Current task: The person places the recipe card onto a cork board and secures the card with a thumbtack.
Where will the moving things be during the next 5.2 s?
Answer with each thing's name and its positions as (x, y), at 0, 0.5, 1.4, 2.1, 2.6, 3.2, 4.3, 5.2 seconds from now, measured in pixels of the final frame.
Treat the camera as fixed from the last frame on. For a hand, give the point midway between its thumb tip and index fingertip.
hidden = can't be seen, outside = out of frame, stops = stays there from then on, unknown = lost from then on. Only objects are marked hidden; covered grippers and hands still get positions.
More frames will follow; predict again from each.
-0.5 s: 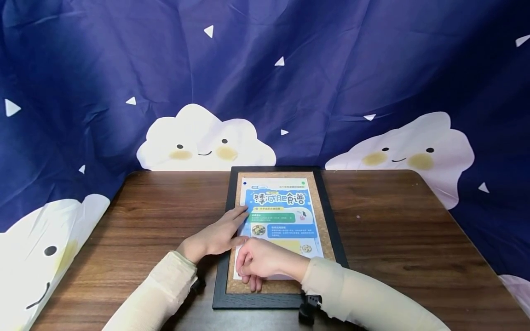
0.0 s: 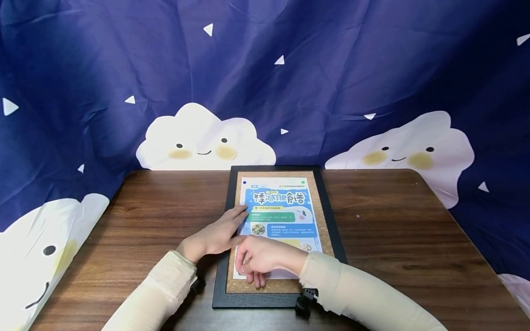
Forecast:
small pinkish thumbtack: (358, 216) (358, 216) (358, 216) hidden hidden (350, 223) (324, 256) hidden
right hand: (245, 272) (247, 274) (249, 269) (351, 214) (362, 213) (354, 224) (330, 258) (325, 273)

